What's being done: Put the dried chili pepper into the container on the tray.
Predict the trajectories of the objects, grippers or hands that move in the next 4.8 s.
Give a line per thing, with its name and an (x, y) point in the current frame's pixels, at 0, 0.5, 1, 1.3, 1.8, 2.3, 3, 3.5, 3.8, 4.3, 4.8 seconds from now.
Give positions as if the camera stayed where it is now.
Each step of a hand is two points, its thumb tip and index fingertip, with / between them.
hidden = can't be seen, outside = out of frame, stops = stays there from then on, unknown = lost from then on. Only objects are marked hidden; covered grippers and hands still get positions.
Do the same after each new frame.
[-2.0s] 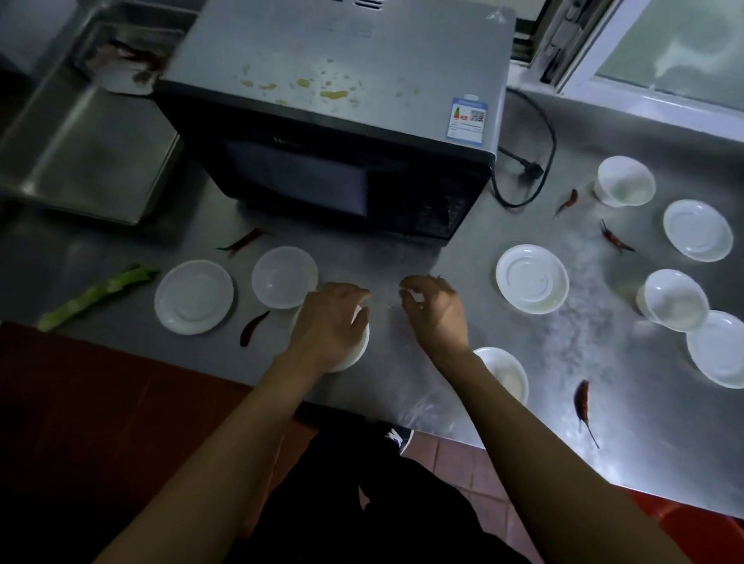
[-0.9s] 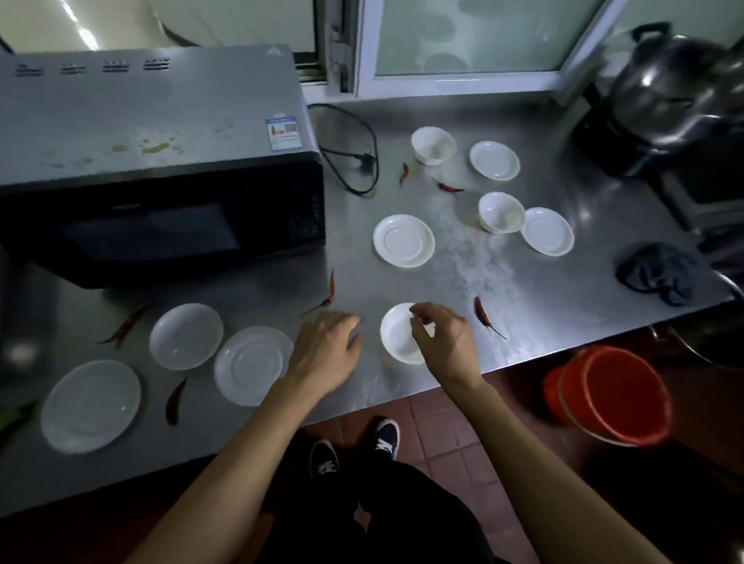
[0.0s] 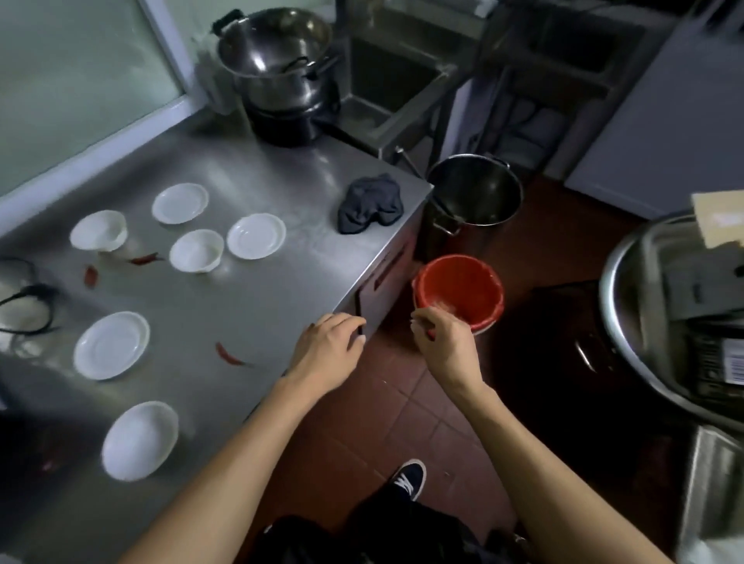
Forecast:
left hand: (361, 335)/(362, 321) (465, 306)/(465, 293) (474, 247)/(475, 242) (479, 233)/(480, 230) (470, 269)/(470, 268) (457, 296)/(456, 295) (470, 277)/(469, 276) (480, 223)/(475, 219) (448, 207)/(440, 203) (359, 261)/(344, 256) (211, 389)/(185, 376)
right hand: (416, 328)/(412, 318) (514, 315)/(510, 305) (510, 249)/(508, 245) (511, 244)/(507, 240) (493, 275)/(492, 275) (477, 297)/(477, 295) (492, 282)/(490, 275) (501, 223)/(495, 213) (472, 205)/(463, 196) (376, 228)/(364, 213) (244, 339)/(221, 315)

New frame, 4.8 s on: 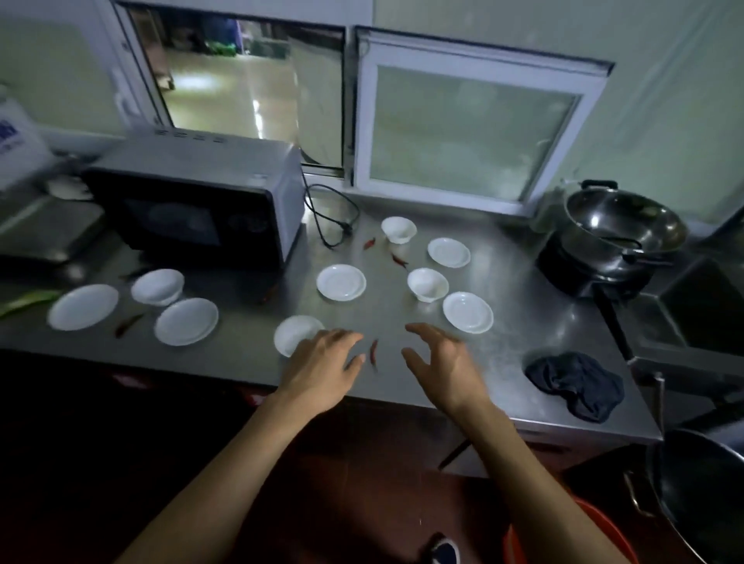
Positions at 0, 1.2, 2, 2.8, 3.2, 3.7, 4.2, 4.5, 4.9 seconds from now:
left hand: (363, 352)/(361, 332) (144, 307)/(135, 295) (39, 321)/(40, 312) (80, 274)/(89, 268) (106, 265)/(114, 260) (122, 262)/(131, 258) (135, 268)/(139, 268) (129, 269)/(133, 271) (111, 269)/(115, 268)
right hand: (405, 351)/(409, 327) (180, 288)/(172, 272) (91, 312)/(91, 299) (120, 277)/(125, 268) (131, 274)/(135, 268) (122, 290)/(125, 283) (113, 321)/(122, 319) (119, 325)/(131, 317) (106, 316)/(109, 312)

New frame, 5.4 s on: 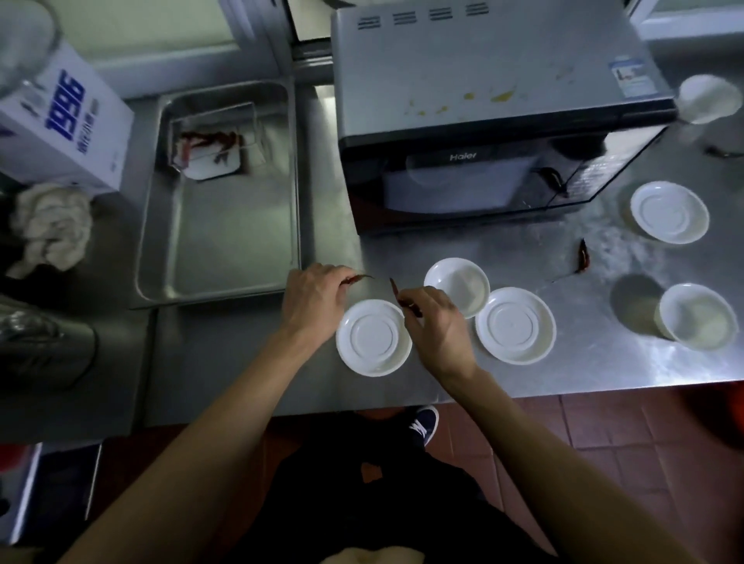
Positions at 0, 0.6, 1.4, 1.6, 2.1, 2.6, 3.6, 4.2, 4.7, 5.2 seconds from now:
dried red chili pepper: (353, 279) (248, 238) (185, 155) (191, 139) (214, 139) hidden hidden hidden hidden hidden
dried red chili pepper: (403, 299) (300, 242) (220, 149) (228, 134) (233, 125) (214, 139) hidden hidden hidden hidden
left hand: (344, 284)/(350, 274) (237, 246)/(240, 239) (172, 159)/(175, 147) (182, 141)/(185, 133) (205, 135)/(210, 129) (187, 151)/(189, 141) (204, 181)/(206, 169) (279, 247)/(287, 229) (450, 352)/(457, 329) (538, 366)/(542, 349)
right hand: (408, 309)/(403, 301) (301, 249)/(294, 241) (220, 153)/(212, 145) (228, 137)/(220, 128) (234, 127)/(227, 110) (215, 135)/(208, 133) (230, 183)/(230, 167) (327, 263)/(334, 240) (504, 391)/(519, 362) (596, 412)/(608, 386)

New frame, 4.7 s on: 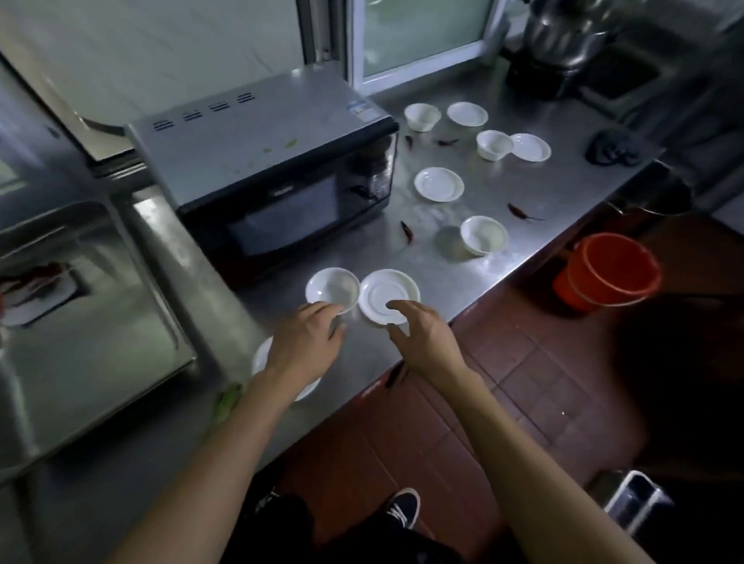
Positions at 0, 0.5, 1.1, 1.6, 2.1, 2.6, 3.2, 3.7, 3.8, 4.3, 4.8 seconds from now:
dried red chili pepper: (407, 233) (407, 233) (407, 233) (405, 230) (412, 230) (467, 206) (479, 210) (431, 215) (417, 229) (346, 332) (275, 408)
dried red chili pepper: (517, 212) (517, 212) (517, 212) (517, 212) (517, 212) (508, 211) (505, 211) (451, 196) (438, 205) (377, 283) (290, 343)
left hand: (342, 324)/(339, 307) (405, 303)/(403, 292) (399, 235)/(395, 228) (411, 224)/(409, 225) (420, 218)/(419, 221) (469, 197)/(473, 193) (483, 201)/(487, 197) (439, 207)/(441, 202) (426, 222)/(427, 216) (356, 336)/(358, 331) (280, 418)/(280, 410)
right hand: (392, 329)/(391, 305) (452, 310)/(450, 291) (446, 237)/(444, 224) (451, 221)/(446, 212) (469, 205)/(460, 198) (514, 207)/(508, 202) (516, 205)/(509, 207) (458, 193)/(453, 190) (446, 204)/(438, 201) (386, 284)/(378, 283) (300, 343)/(280, 347)

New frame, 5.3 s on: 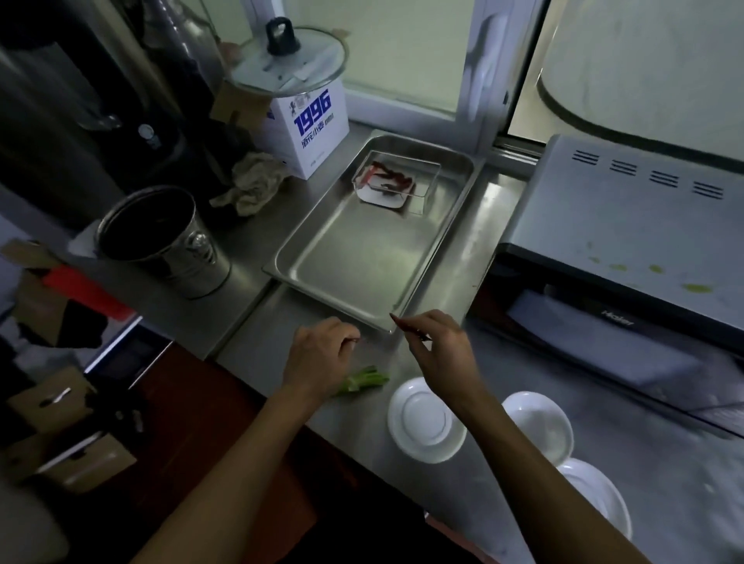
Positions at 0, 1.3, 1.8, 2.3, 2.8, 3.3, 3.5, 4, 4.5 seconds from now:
dried red chili pepper: (351, 340) (388, 172) hidden hidden hidden hidden hidden hidden hidden
dried red chili pepper: (406, 327) (404, 169) (387, 171) (381, 171) hidden hidden hidden hidden hidden
left hand: (349, 344)/(355, 341) (386, 169)/(390, 170) (375, 183)/(378, 180) (367, 183)/(369, 175) (377, 215)/(383, 205) (408, 349)/(428, 321) (453, 455)/(486, 422) outside outside
right hand: (408, 331)/(398, 318) (408, 177)/(406, 169) (393, 179)/(390, 172) (392, 184)/(390, 177) (397, 236)/(402, 221) (450, 400)/(465, 374) (501, 537)/(534, 509) outside outside

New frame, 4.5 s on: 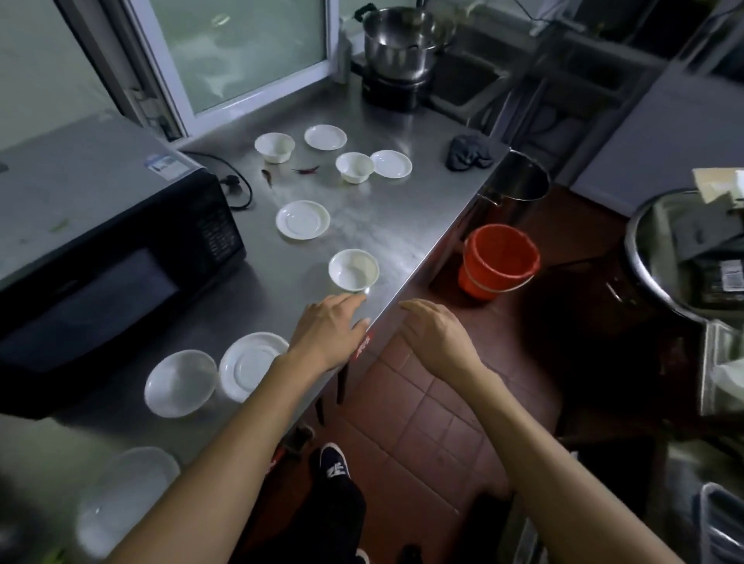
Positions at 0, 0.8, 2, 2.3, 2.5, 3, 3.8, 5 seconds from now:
small dried red chili pepper: (266, 176) (266, 176) (266, 176) (266, 176) (266, 176) (269, 173) (281, 170) (323, 195)
dried red chili pepper: (308, 171) (308, 171) (308, 171) (308, 171) (308, 171) (300, 171) (302, 168) (350, 166)
left hand: (367, 317)/(364, 293) (402, 211)/(398, 197) (312, 175)/(304, 173) (300, 173)/(290, 172) (292, 167)/(283, 168) (270, 170)/(267, 172) (280, 165)/(280, 172) (330, 192)/(326, 196)
right hand: (409, 335)/(403, 315) (432, 211)/(428, 196) (345, 162)/(334, 155) (328, 158)/(317, 153) (319, 157)/(309, 157) (307, 169)/(306, 172) (309, 168)/(308, 167) (353, 173)/(347, 170)

